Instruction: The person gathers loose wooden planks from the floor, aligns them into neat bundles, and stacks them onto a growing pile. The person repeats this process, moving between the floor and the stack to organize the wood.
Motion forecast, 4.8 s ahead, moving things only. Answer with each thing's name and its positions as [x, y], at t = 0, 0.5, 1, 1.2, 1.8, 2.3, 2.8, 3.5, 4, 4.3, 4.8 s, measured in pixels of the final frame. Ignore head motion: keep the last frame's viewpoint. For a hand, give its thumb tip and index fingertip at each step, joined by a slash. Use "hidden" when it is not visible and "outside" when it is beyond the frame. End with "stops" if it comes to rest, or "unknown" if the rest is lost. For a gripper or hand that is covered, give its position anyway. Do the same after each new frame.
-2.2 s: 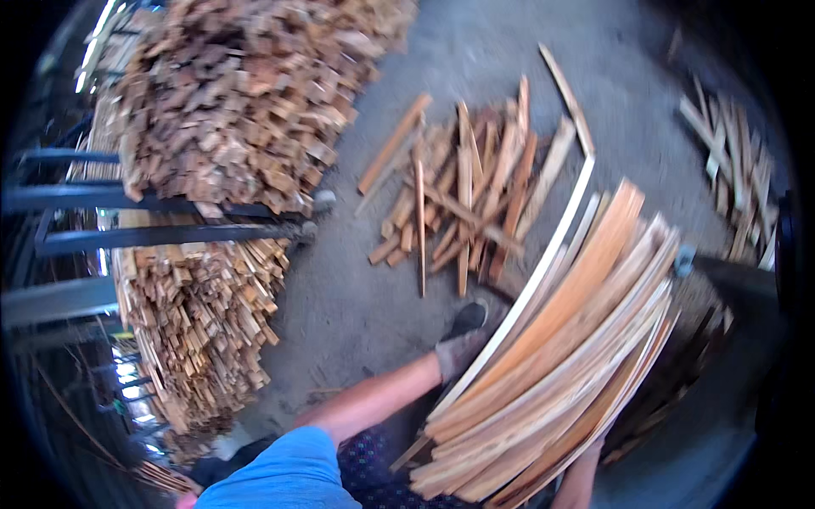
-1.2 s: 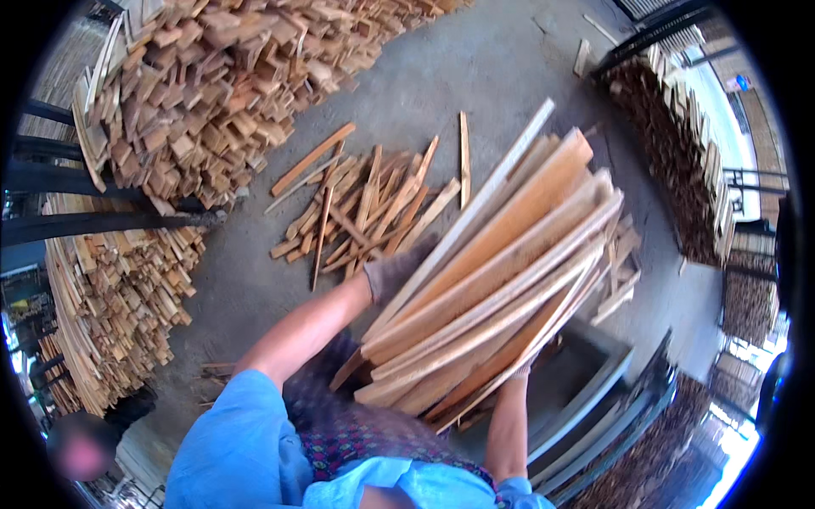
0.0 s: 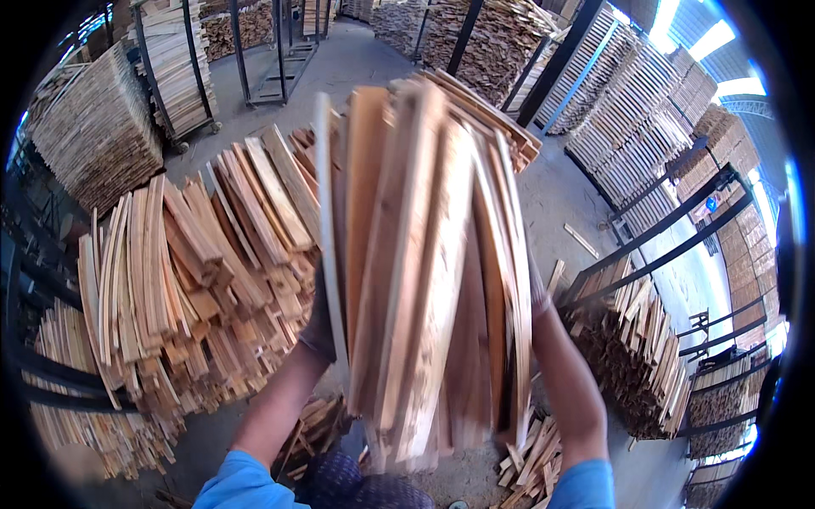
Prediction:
bundle of long wooden slats: [420, 267] [329, 171] [345, 173] [339, 173] [332, 153] [347, 162] [347, 162] [347, 162] hidden hidden hidden
left hand: [323, 257]/[361, 251] [321, 170]/[285, 160] [317, 178]/[285, 162] [310, 193]/[280, 173] [312, 192]/[278, 174] [295, 177]/[273, 164] [335, 166]/[318, 138] [536, 260]/[550, 236] [489, 307]/[489, 305] [556, 337]/[550, 336] [544, 364]/[544, 363]
right hand: [511, 226]/[474, 224] [352, 150]/[376, 146] [362, 152]/[384, 153] [366, 159]/[386, 154] [374, 176]/[378, 150] [362, 164]/[365, 153] [396, 187]/[399, 185] [478, 446]/[473, 446] [447, 459]/[437, 459] [484, 464]/[477, 463] [506, 498]/[497, 498]

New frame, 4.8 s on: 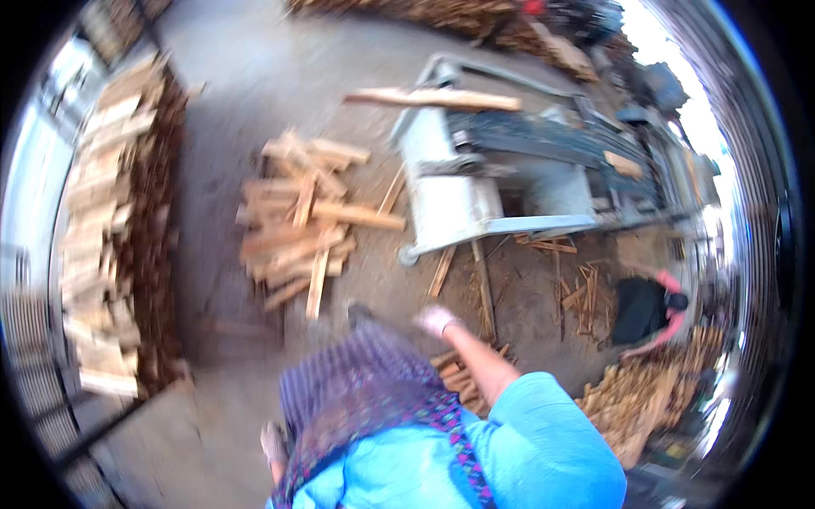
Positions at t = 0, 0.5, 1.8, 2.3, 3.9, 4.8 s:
pale bark-edged plank: hidden [322, 216] [311, 217] [277, 277] [254, 304] [258, 328]
narrow dark bark strip: hidden hidden hidden hidden [266, 305] [265, 323]
rough wooden offcut: hidden [289, 293] [289, 293] [289, 293] [289, 293] [243, 291]
left hand: [280, 426]/[277, 424] [268, 390]/[265, 389] [299, 293]/[303, 290] [303, 296]/[306, 299] [283, 315]/[286, 316] [282, 322]/[286, 322]
right hand: [414, 322]/[417, 322] [389, 293]/[397, 283] [311, 226]/[318, 212] [310, 227]/[296, 221] [260, 314]/[263, 310] [236, 294]/[238, 289]

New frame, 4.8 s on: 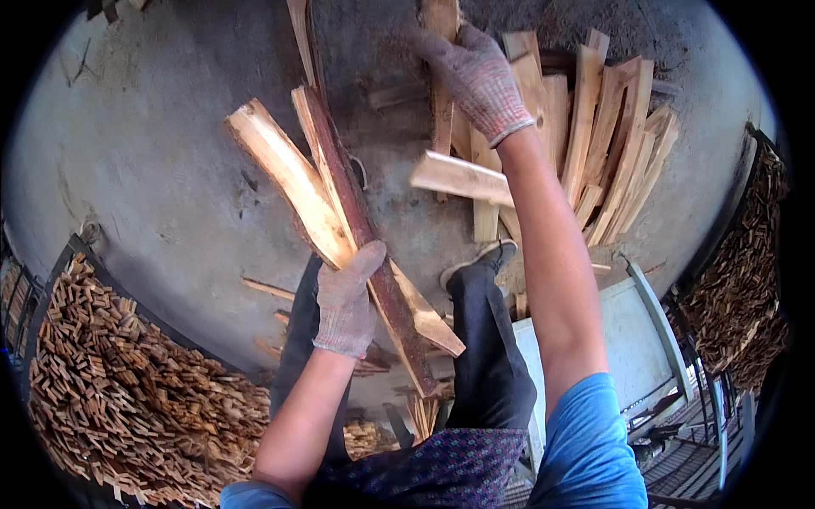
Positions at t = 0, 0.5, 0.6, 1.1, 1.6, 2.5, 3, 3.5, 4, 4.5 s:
pale bark-edged plank: [337, 235] [243, 222] [237, 214] [194, 147] [243, 136] stops
narrow dark bark strip: [363, 235] [271, 198] [275, 198] [200, 175] [224, 164] stops
rough wooden offcut: [442, 83] [236, 113] [249, 103] [218, 147] [271, 122] stops
bundle of wide wooden planks: [503, 159] [503, 159] [503, 159] [503, 159] [497, 156] [505, 153] [494, 150] [422, 144] [430, 130] [430, 130]
small bunch of wooden planks: hidden hidden hidden hidden hidden hidden hidden [597, 165] [597, 165] [581, 159]
left hand: [378, 250]/[374, 232] [327, 243]/[330, 220] [316, 236]/[306, 208] [186, 119]/[179, 132] [448, 197]/[452, 199] [501, 178]/[482, 157] [507, 165]/[499, 157] [405, 142]/[381, 131] [546, 176]/[530, 130] [563, 129]/[530, 89]
right hand: [417, 48]/[427, 43] [238, 55]/[251, 72] [246, 97]/[272, 81] [560, 142]/[589, 141] [564, 129]/[583, 130] [544, 163]/[539, 149] [514, 160]/[527, 155] [449, 154]/[464, 142] [542, 221]/[546, 201] [587, 145]/[611, 142]

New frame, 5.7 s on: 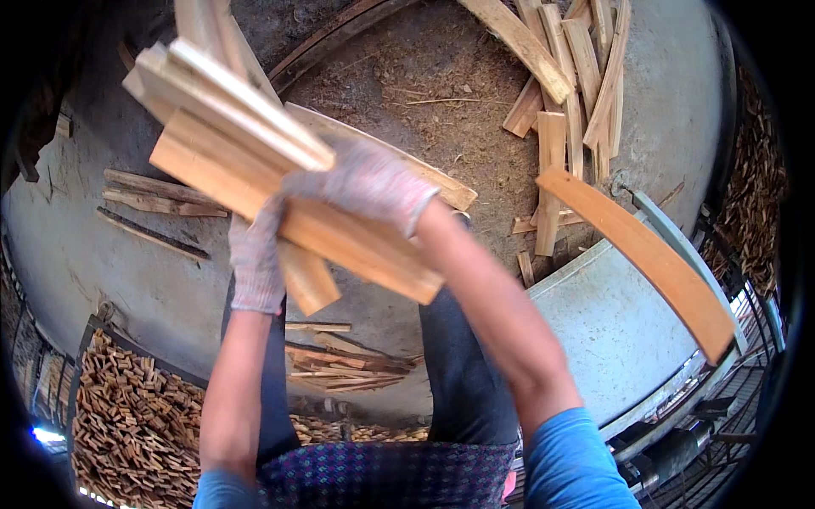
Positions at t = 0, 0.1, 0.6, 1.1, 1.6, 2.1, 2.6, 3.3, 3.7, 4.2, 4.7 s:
bundle of wide wooden planks: [242, 178] [234, 192] [252, 181] [249, 173] [263, 176] [269, 177] [276, 176] [264, 188] [250, 183] [251, 193] [310, 162]
small bunch of wooden planks: [274, 165] [276, 194] [312, 141] stops
wide orange plank: [643, 255] [643, 255] [400, 103] [403, 103] [309, 160] [289, 165] [306, 165] [351, 124] stops
bark-backed wooden slat: [382, 150] [382, 150] [382, 150] [382, 150] [395, 158] [484, 145] [352, 137] [286, 177] [280, 160] [299, 139] [167, 218]
left hand: [279, 191]/[270, 181] [257, 208]/[249, 197] [257, 195]/[247, 186] [244, 190]/[256, 188] [281, 191]/[263, 180] [287, 197]/[250, 184] [301, 194]/[259, 184] [282, 206]/[268, 187] [275, 213]/[269, 192] [259, 217]/[263, 191] [202, 237]/[233, 218]
right hand: [286, 186]/[308, 152] [267, 206]/[295, 169] [401, 175]/[421, 146] [401, 145]/[430, 124] [416, 181]/[421, 155] [477, 199]/[498, 181] [335, 169]/[352, 151] [312, 192]/[323, 157] [289, 181]/[299, 151] [303, 165]/[319, 151] [184, 251]/[194, 191]

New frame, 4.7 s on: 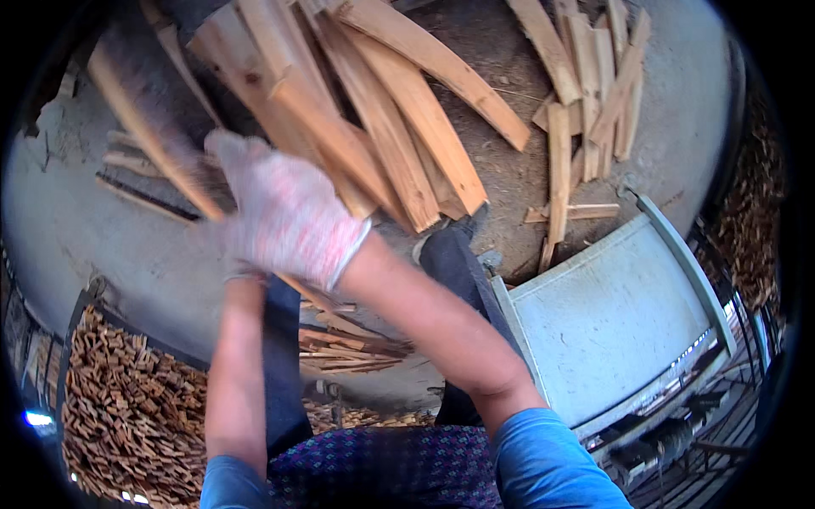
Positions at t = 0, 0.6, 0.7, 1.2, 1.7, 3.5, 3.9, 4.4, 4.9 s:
bundle of wide wooden planks: [350, 121] [350, 121] [350, 121] [352, 129] [334, 129] hidden hidden hidden hidden
small bunch of wooden planks: [382, 127] [382, 127] [382, 127] [380, 129] [344, 134] hidden hidden hidden hidden
bark-backed wooden slat: [191, 178] [228, 146] [218, 156] [185, 172] [185, 172] hidden hidden hidden hidden
smooth orange plank: [439, 64] [464, 69] [471, 93] [430, 94] [390, 119] hidden hidden hidden hidden
left hand: [222, 204]/[253, 188] [253, 128]/[258, 131] [236, 148]/[241, 151] [268, 147]/[271, 146] [271, 140]/[291, 138] unknown
right hand: [219, 213]/[235, 147] [463, 93]/[486, 73] [457, 108]/[478, 92] [462, 68]/[429, 88] [389, 106]/[379, 119] unknown

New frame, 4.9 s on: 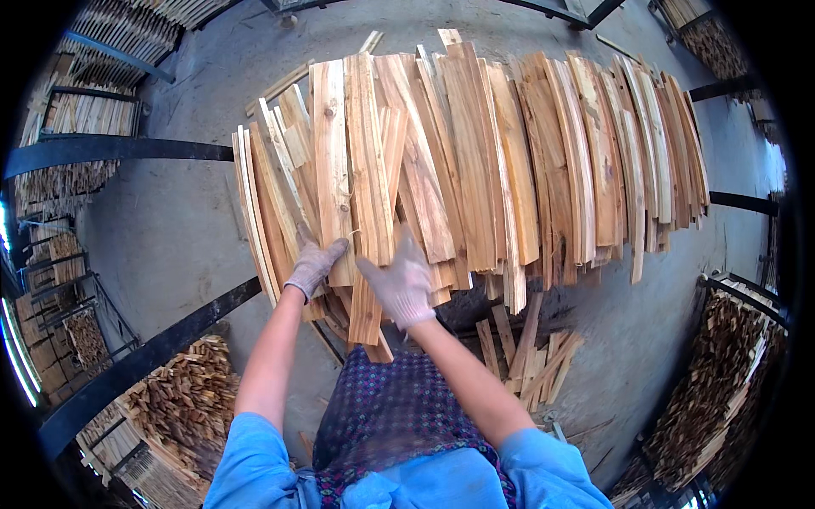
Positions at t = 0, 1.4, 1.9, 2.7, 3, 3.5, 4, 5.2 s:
bundle of wide wooden planks: [363, 191] [367, 178] [416, 201] [416, 201] [416, 201] [416, 201] hidden hidden
left hand: [349, 246]/[308, 230] [360, 228]/[342, 215] [351, 263]/[345, 245] [421, 335]/[425, 324] [477, 332]/[481, 319] [588, 343]/[591, 333] [671, 315]/[669, 309] [683, 362]/[681, 358]
right hand: [368, 259]/[412, 228] [378, 240]/[403, 235] [428, 279]/[435, 267] [411, 412]/[406, 408] [448, 419]/[444, 415] [474, 409]/[466, 405] [567, 394]/[559, 389] [612, 426]/[608, 423]

